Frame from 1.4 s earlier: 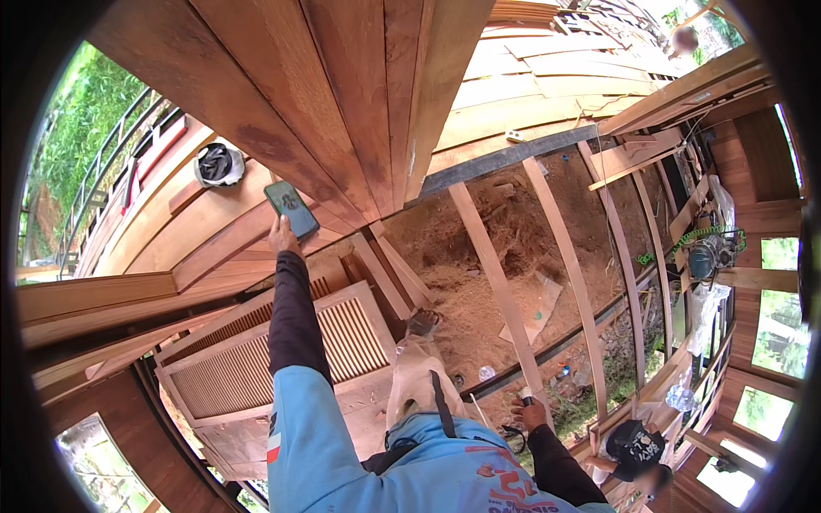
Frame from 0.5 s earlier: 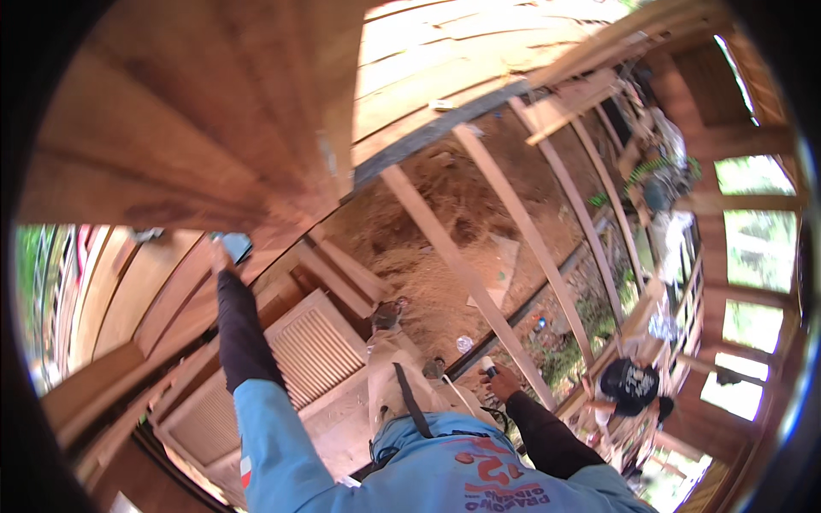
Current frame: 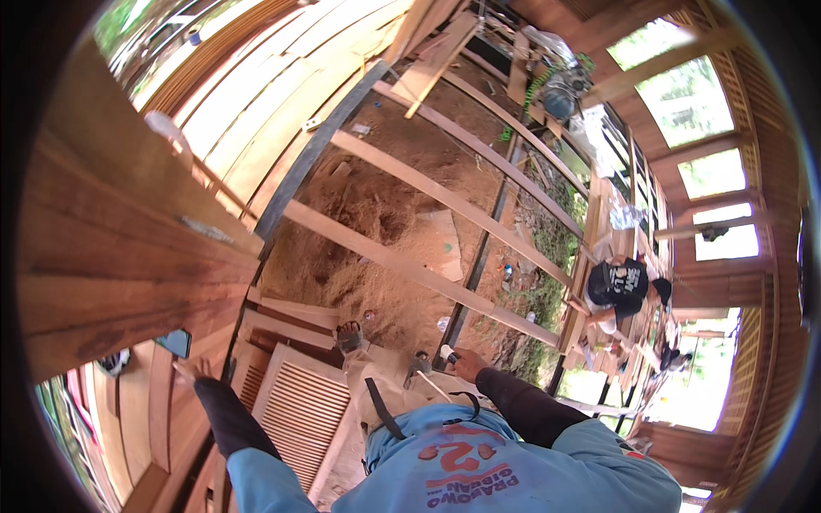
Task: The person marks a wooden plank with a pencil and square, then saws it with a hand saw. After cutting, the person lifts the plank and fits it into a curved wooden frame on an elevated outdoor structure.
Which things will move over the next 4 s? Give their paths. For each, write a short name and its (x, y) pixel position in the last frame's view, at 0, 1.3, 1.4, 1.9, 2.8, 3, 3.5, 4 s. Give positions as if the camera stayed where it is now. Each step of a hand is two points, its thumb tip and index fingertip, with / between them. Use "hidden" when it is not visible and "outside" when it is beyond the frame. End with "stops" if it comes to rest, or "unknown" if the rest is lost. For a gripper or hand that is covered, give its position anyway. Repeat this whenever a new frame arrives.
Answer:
left hand: (175, 357)/(180, 364) (521, 392)/(515, 384) (534, 392)/(529, 384) (569, 376)/(566, 375) (620, 388)/(617, 387) (617, 397)/(614, 397) (638, 394)/(636, 392) (645, 405)/(642, 404)
right hand: (450, 363)/(447, 356) (474, 479)/(472, 474) (475, 478)/(473, 473) (515, 473)/(513, 469) (584, 467)/(585, 463) (601, 462)/(601, 459) (611, 457)/(611, 455) (615, 454)/(615, 453)

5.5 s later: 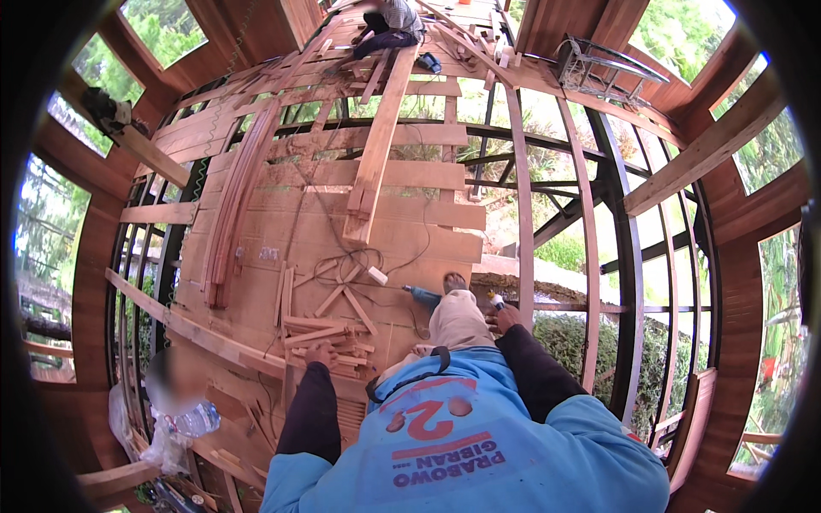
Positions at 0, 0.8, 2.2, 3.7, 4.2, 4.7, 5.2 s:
left hand: (334, 337)/(335, 339) (368, 185)/(368, 188) (395, 69)/(393, 71) (435, 10)/(434, 14) (428, 5)/(427, 8) outside/(422, 1) outside
right hand: (501, 312)/(494, 308) (491, 153)/(486, 152) (478, 104)/(474, 106) (490, 33)/(492, 37) (490, 12)/(488, 11) (482, 4)/(480, 5) (483, 3)/(484, 7)

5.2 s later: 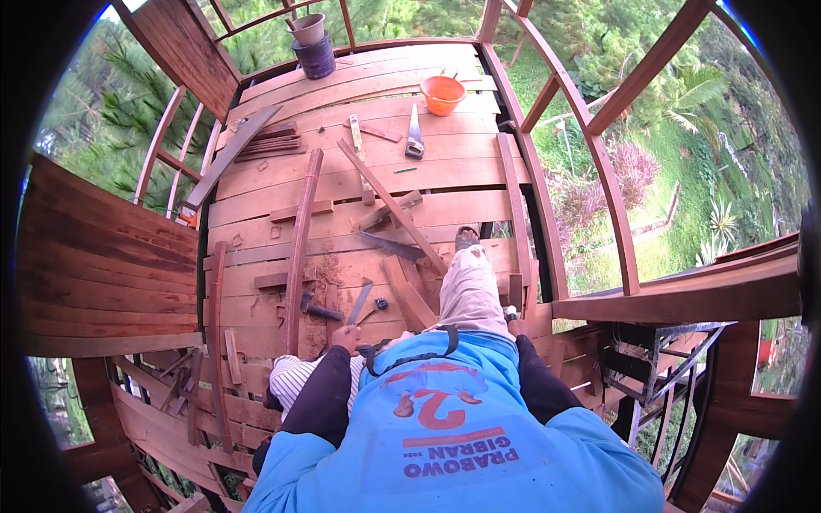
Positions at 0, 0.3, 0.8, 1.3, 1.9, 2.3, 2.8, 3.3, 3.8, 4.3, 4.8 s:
long narrow wooden plank with a split end: (400, 214) (400, 214) (400, 214) (400, 214) (400, 214) (400, 214) (400, 214) (400, 214) (400, 214) (373, 208) (369, 206)
green pencil: (405, 169) (405, 169) (405, 169) (405, 169) (405, 169) (405, 169) (405, 169) (405, 169) (404, 163) (392, 164) (390, 156)
left hand: (361, 326)/(360, 327) (352, 295)/(354, 297) (414, 183)/(408, 187) (411, 204)/(413, 211) (437, 201)/(440, 203) (436, 200)/(434, 208) (396, 232)/(392, 238) (385, 262)/(384, 269) (382, 239)/(380, 244) (406, 213)/(395, 218) (404, 214)/(394, 218)
right hand: (510, 317)/(510, 321) (500, 255)/(495, 254) (514, 196)/(510, 198) (502, 153)/(502, 156) (496, 98)/(495, 101) (455, 116)/(453, 122) (405, 165)/(404, 164) (408, 169)/(407, 165) (396, 167)/(394, 168) (396, 166)/(383, 163) (391, 159)/(383, 163)

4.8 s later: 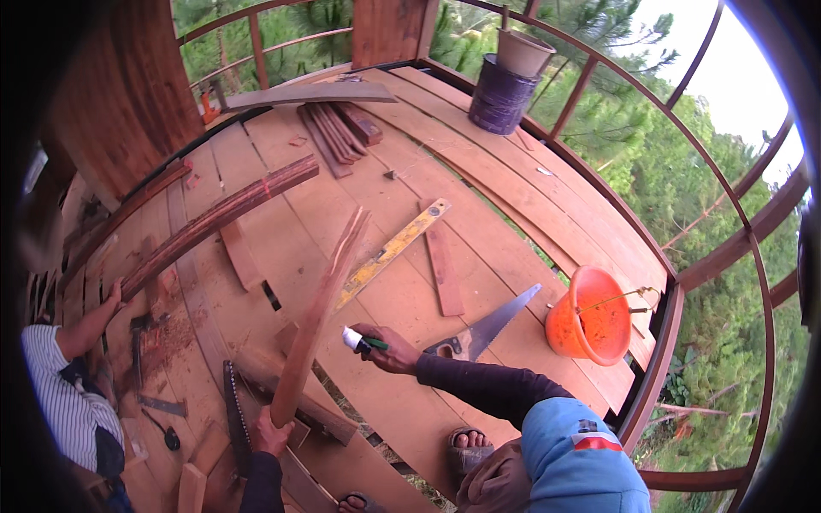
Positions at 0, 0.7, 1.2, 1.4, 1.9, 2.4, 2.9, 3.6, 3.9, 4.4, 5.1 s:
long narrow wooden plank with a split end: (307, 340) (259, 447) (260, 455) (262, 458) (264, 458) (267, 416) (280, 395) (269, 432) (268, 437) (271, 436) (276, 415)
green pencil: (372, 342) (299, 356) (306, 362) (308, 364) (305, 368) (307, 365) (305, 371) stops
left hand: (292, 425)/(276, 410) (308, 403)/(290, 395) (306, 400)/(288, 393) (306, 400)/(289, 392) (305, 405)/(286, 394) stops
right hand: (365, 347)/(347, 336) (306, 357)/(289, 348) (310, 358)/(294, 352) (309, 360)/(295, 352) (311, 367)/(294, 360) (306, 365)/(289, 354) (301, 376)/(290, 366) stops

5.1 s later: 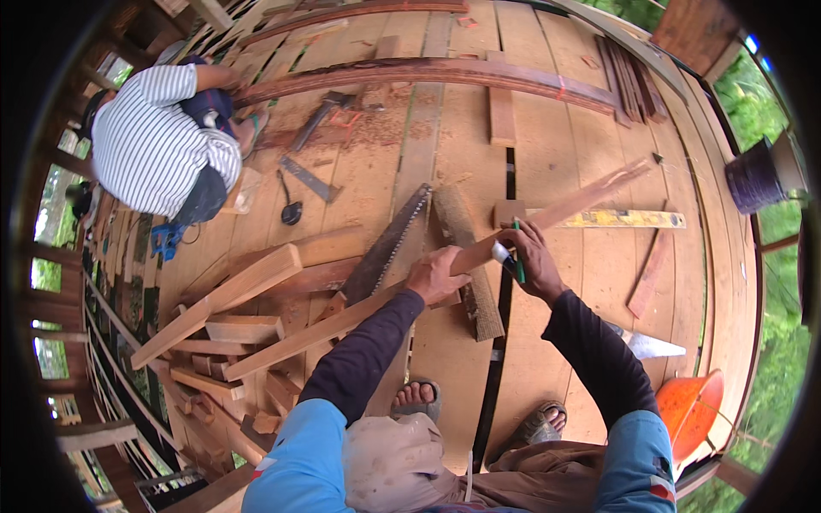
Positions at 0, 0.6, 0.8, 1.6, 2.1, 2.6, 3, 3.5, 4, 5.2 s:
long narrow wooden plank with a split end: (446, 267) (446, 272) (444, 273) (484, 256) (494, 246) (494, 238) (458, 261) stops
green pencil: (518, 254) (520, 255) (520, 252) (512, 259) (521, 251) (547, 268) (505, 294) (490, 314) (494, 293) (512, 290)
all-metal try square: (309, 180) (309, 180) (309, 180) (309, 180) (310, 197) (321, 174) (425, 184) (475, 247) (464, 220) (448, 210)
left hand: (469, 278)/(460, 252) (421, 228)/(406, 216) (353, 207)/(340, 198) (329, 208)/(327, 194) (342, 228)/(337, 217) (314, 207)/(307, 204) (408, 267)/(395, 255) (467, 315)/(456, 299) (464, 303)/(454, 246) (445, 265)/(424, 219)
right hand: (504, 256)/(503, 235) (504, 255)/(504, 234) (504, 252)/(503, 233) (496, 255)/(499, 236) (509, 248)/(509, 236) (531, 265)/(527, 251) (490, 297)/(478, 288) (482, 320)/(470, 307) (475, 288)/(469, 290) (492, 286)/(483, 282)

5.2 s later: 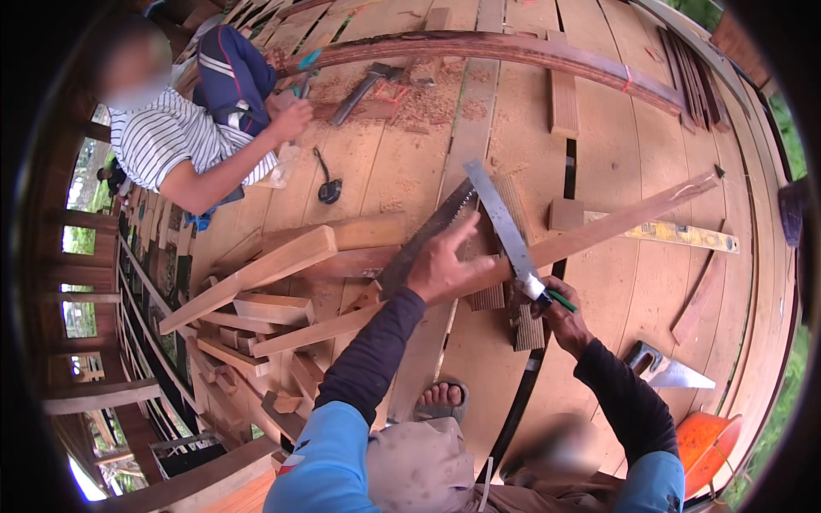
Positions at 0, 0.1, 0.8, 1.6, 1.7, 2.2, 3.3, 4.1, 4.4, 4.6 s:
green pencil: (559, 299) (585, 304) (676, 330) (630, 332) (639, 338) (554, 333) (544, 284) (548, 285) stops
all-metal try square: (502, 222) (522, 224) (692, 270) (663, 281) stops
try square with teal handle: (307, 74) (307, 74) (403, 179) (342, 121) (398, 137) (521, 324) (517, 224) stops
left hand: (491, 265)/(471, 210) (414, 209)/(394, 182) (388, 202)/(382, 183) (315, 160)/(319, 165) (360, 170)/(365, 178) (475, 282)/(466, 271) (508, 300)/(505, 234) stops
right hand: (539, 293)/(529, 286) (562, 298)/(552, 289) (670, 307)/(668, 297) (622, 320)/(621, 309) (626, 326)/(630, 309) (532, 343)/(529, 322) (524, 281)/(527, 274) (529, 280)/(528, 275) (529, 279)/(528, 274) (540, 275)/(531, 270)

